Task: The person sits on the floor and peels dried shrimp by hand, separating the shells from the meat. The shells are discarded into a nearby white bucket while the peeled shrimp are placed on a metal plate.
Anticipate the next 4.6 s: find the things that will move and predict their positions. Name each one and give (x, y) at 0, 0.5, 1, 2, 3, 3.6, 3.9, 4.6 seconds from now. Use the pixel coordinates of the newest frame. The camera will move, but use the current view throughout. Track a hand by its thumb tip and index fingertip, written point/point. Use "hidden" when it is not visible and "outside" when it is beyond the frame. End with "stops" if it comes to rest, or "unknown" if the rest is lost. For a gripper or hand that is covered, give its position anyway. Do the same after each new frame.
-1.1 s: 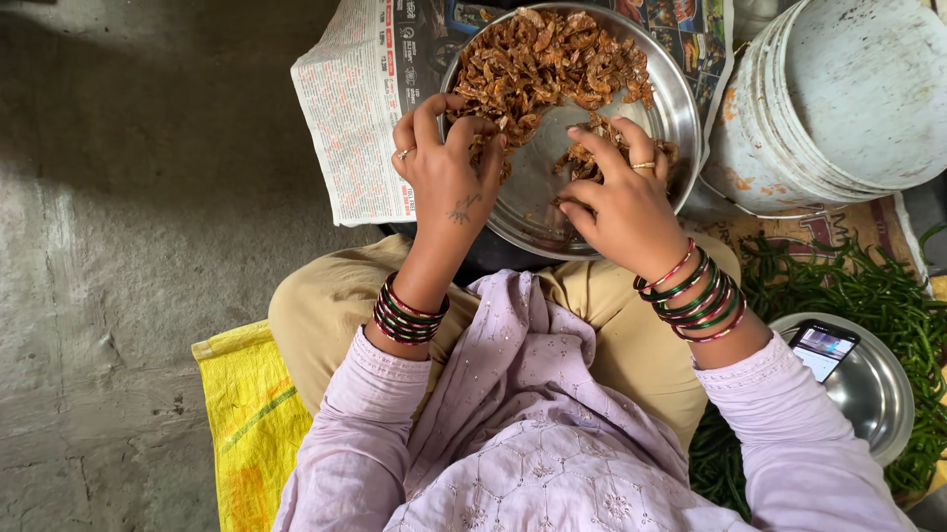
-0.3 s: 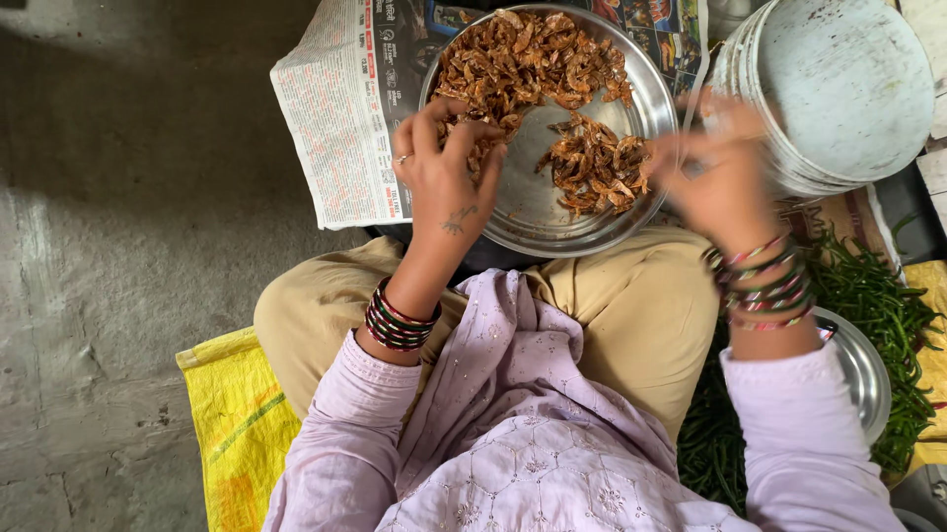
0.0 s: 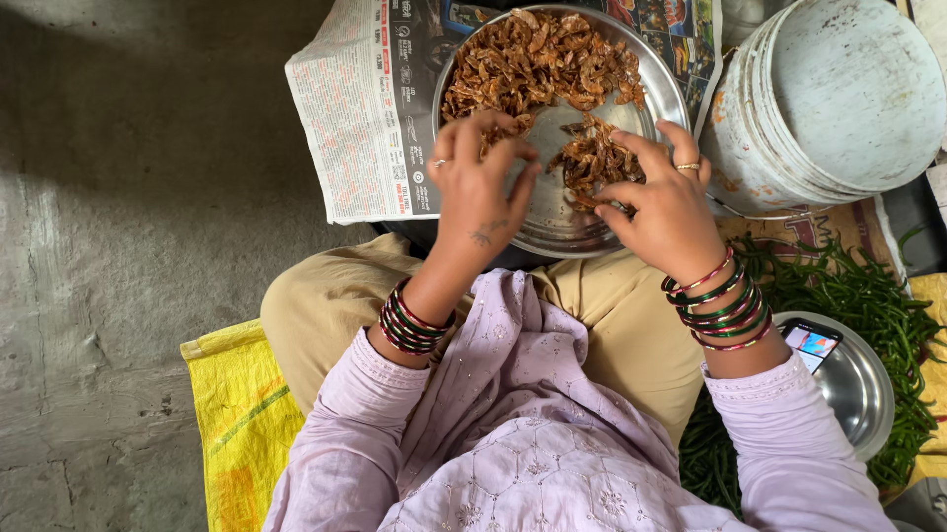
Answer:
small orange-brown dried shrimp: hidden (571, 198) (575, 216) (577, 187) (568, 175) (570, 174) (579, 191) (585, 207)
left hand: (531, 171)/(529, 158) (553, 210)/(564, 190) (563, 219)/(568, 208) (564, 196)/(565, 185) (559, 189)/(556, 180) (561, 186)/(558, 177) (569, 202)/(567, 188) (569, 218)/(567, 209)
right hand: (601, 216)/(603, 205) (590, 219)/(594, 211) (592, 218)/(597, 210) (584, 217)/(581, 209) (805, 142)/(799, 139) (748, 148)/(754, 141) (584, 211)/(591, 190) (598, 220)/(601, 210)

